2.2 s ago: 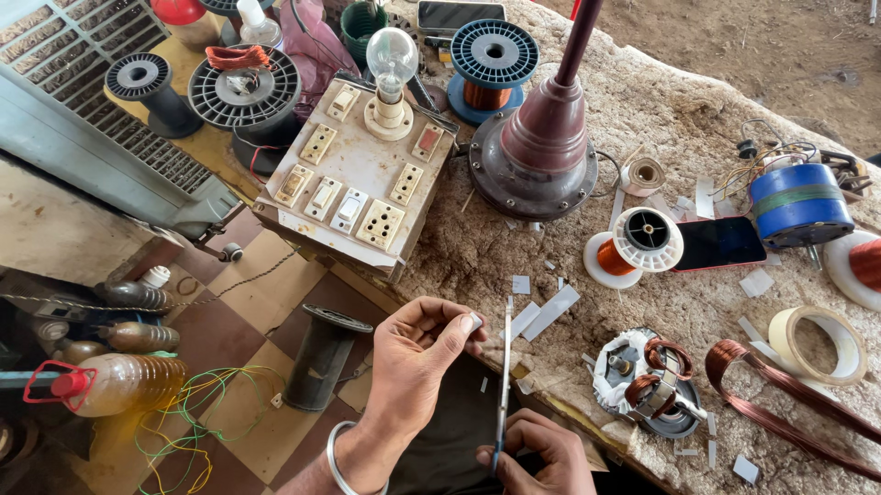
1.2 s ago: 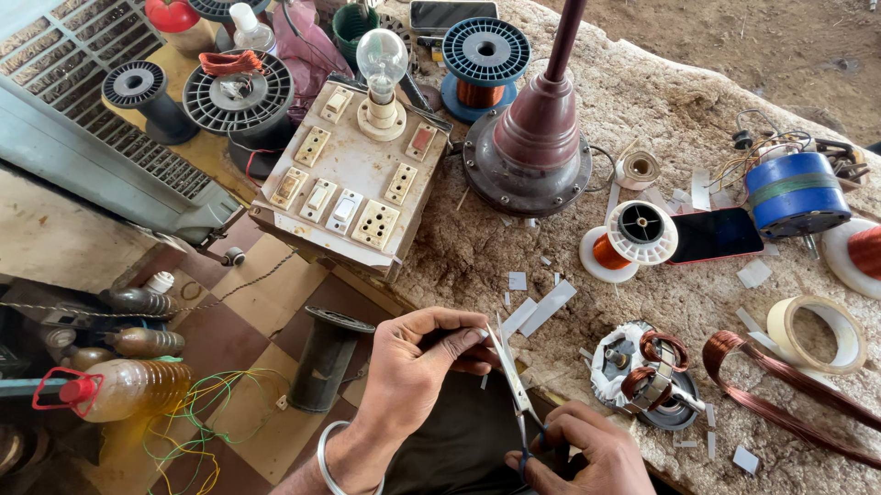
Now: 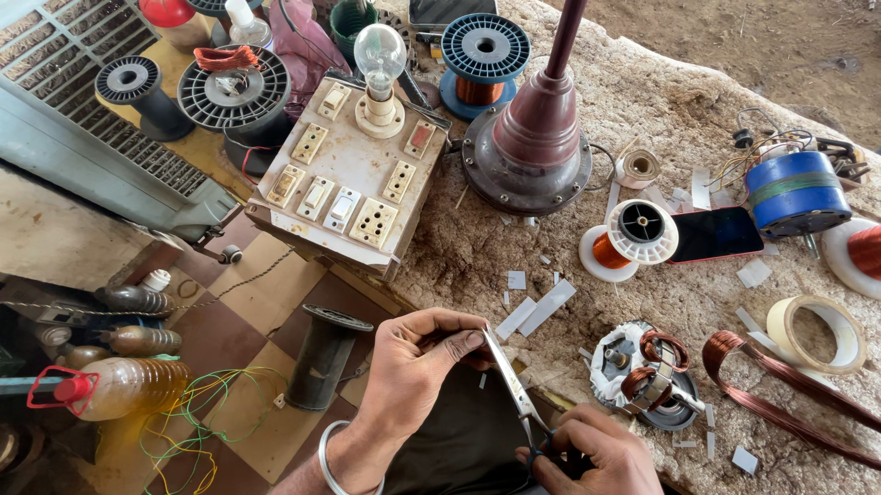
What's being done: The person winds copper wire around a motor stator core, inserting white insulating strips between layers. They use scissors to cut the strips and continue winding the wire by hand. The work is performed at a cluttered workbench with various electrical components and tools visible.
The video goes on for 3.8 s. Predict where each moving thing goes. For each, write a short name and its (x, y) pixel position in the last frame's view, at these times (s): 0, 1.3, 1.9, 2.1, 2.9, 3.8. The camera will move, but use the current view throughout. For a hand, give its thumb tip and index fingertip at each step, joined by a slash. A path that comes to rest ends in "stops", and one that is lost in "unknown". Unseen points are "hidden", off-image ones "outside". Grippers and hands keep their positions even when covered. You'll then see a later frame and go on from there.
blue-handled metal scissors: (522, 401) (523, 410) (530, 410) (529, 410) (646, 421) (529, 417)
small white insulating strip: (485, 337) (509, 347) (510, 345) (511, 344) (512, 344) (517, 351)
left hand: (477, 334)/(486, 325) (497, 342)/(492, 319) (500, 343)/(482, 313) (500, 344)/(483, 314) (507, 346)/(513, 332) (511, 349)/(502, 337)
right hand: (522, 453)/(555, 450) (518, 472)/(550, 462) (527, 463)/(565, 462) (527, 466)/(564, 463) outside/(575, 486) (531, 477)/(563, 468)

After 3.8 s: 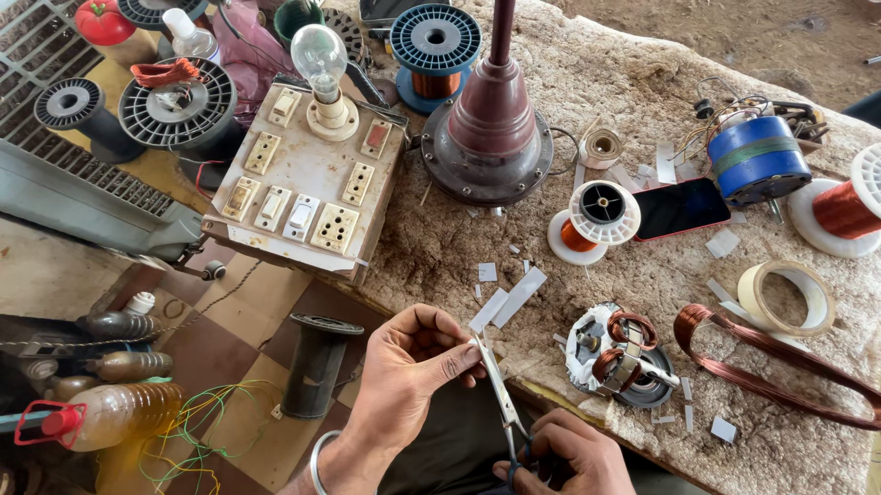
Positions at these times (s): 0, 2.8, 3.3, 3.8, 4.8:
blue-handled metal scissors: (507, 408) (468, 263) stops
small white insulating strip: (475, 346) hidden hidden hidden (750, 424)

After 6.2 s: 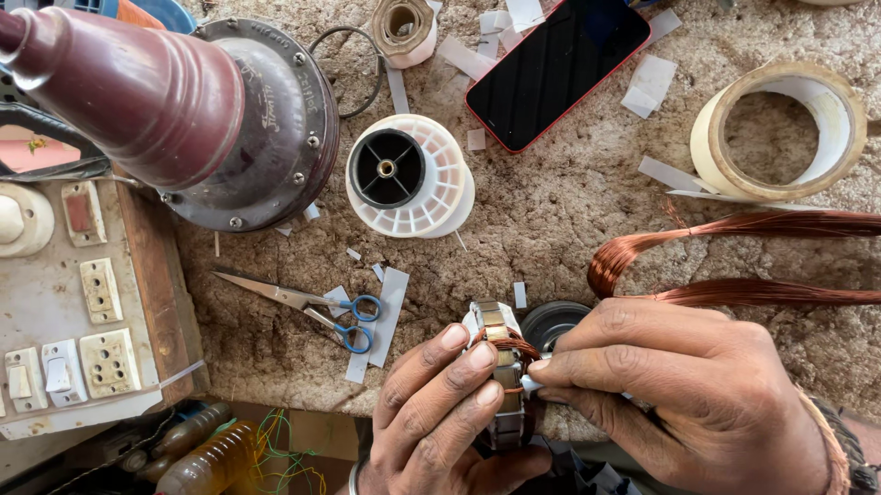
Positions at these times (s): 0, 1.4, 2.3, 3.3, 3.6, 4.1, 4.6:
left hand: (546, 454)/(490, 382) (553, 455)/(498, 385) (557, 447)/(512, 412) (560, 432)/(515, 408) (559, 435)/(512, 408) (554, 423)/(508, 402) (555, 419)/(518, 399)
right hand: (557, 402)/(549, 367) (574, 391)/(548, 370) (556, 418)/(550, 381) (553, 426)/(556, 378) (551, 426)/(551, 378) (555, 425)/(543, 377) (558, 422)/(542, 378)

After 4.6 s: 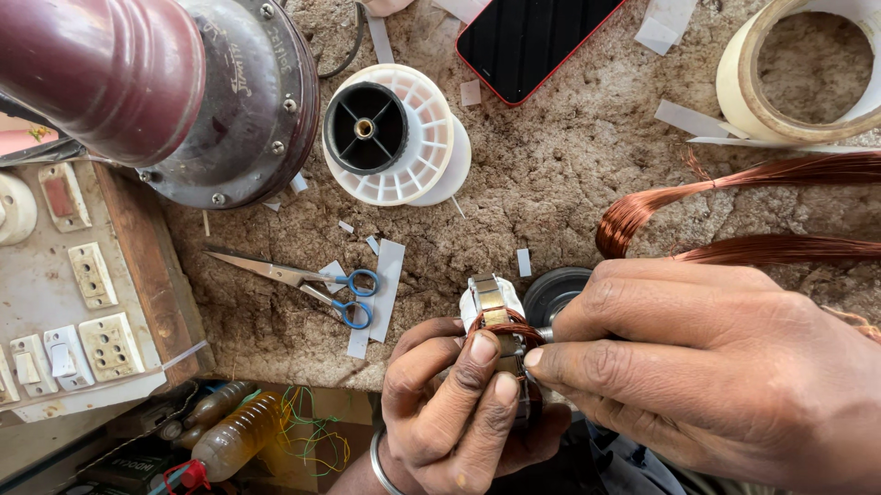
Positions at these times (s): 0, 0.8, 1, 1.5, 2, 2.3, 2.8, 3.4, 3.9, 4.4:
small white insulating strip: (529, 374) hidden hidden hidden (526, 402) (524, 402) (521, 403) hidden hidden hidden
motor stator with copper coils and white insulation: (500, 340) (507, 355) (505, 353) (501, 354) (495, 373) (489, 372) (492, 368) (497, 346) (493, 352) (487, 355)
left hand: (557, 398)/(513, 381) (554, 412)/(523, 397) (558, 411)/(520, 394) (515, 384)/(519, 397) (516, 394)/(513, 408) (533, 410)/(506, 413) (550, 416)/(510, 407) (554, 416)/(511, 391) (540, 411)/(508, 398) (527, 397)/(501, 404)
right hand: (558, 407)/(538, 360) (566, 418)/(556, 384) (575, 420)/(553, 374) (567, 422)/(553, 385) (568, 436)/(552, 399) (552, 421)/(545, 388) (563, 408)/(546, 382) (574, 404)/(548, 368) (558, 398)/(543, 375) (550, 409)/(552, 379)

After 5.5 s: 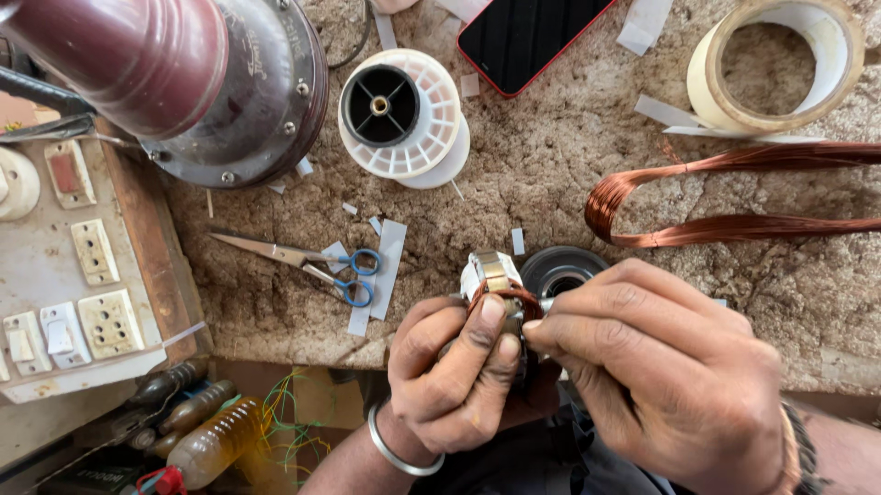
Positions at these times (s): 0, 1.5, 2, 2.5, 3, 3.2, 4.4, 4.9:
small white insulating strip: hidden (522, 343) (516, 339) (523, 357) (540, 355) (533, 357) (497, 365) (502, 364)
motor stator with copper coils and white insulation: (501, 311) (497, 321) (496, 317) (496, 339) (506, 326) (502, 327) (469, 354) (475, 354)
left hand: (520, 334)/(511, 340) (547, 369)/(497, 351) (545, 371)/(497, 354) (553, 382)/(480, 365) (518, 327)/(478, 302) (514, 339)/(465, 312) (521, 383)/(449, 364) (534, 400)/(459, 396)
right hand: (550, 342)/(545, 318) (545, 338)/(550, 322) (529, 330)/(541, 315) (561, 353)/(550, 336) (574, 357)/(571, 348) (561, 359)/(566, 350) (518, 358)/(518, 346) (543, 360)/(525, 343)

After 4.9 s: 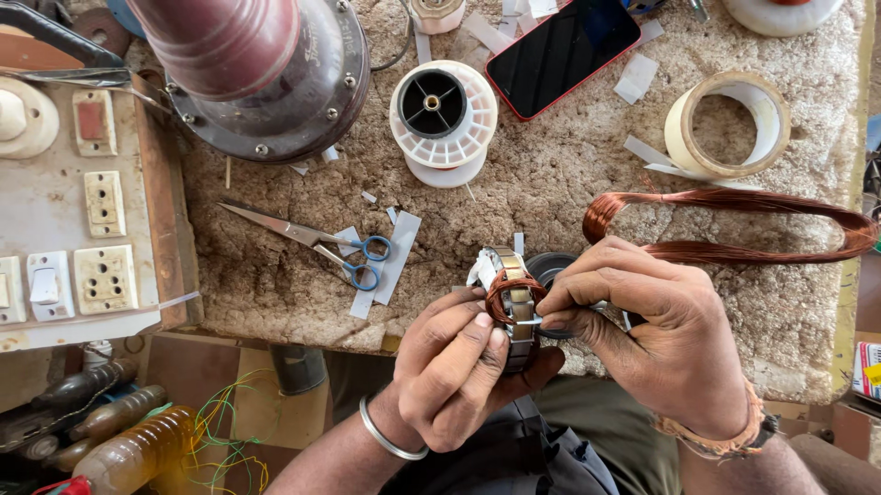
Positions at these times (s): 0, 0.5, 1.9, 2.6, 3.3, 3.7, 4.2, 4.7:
small white insulating strip: (529, 322) (520, 325) (518, 323) (505, 309) (500, 298) (512, 304) stops
motor stator with copper coils and white insulation: (511, 308) (502, 306) (471, 282) (453, 269) (467, 271) (466, 268) (471, 277) (467, 276)
left hand: (553, 354)/(503, 335) (538, 346)/(499, 335) (477, 316)/(458, 318) (453, 303)/(447, 296) (471, 309)/(457, 307) (468, 305)/(458, 294) (466, 307)/(467, 305) (459, 303)/(457, 309)
right hand: (563, 322)/(553, 301) (549, 324)/(544, 305) (534, 320)/(554, 308) (520, 303)/(536, 289) (510, 290)/(518, 268) (523, 300)/(527, 277) (523, 307)/(521, 280) (523, 309)/(520, 285)

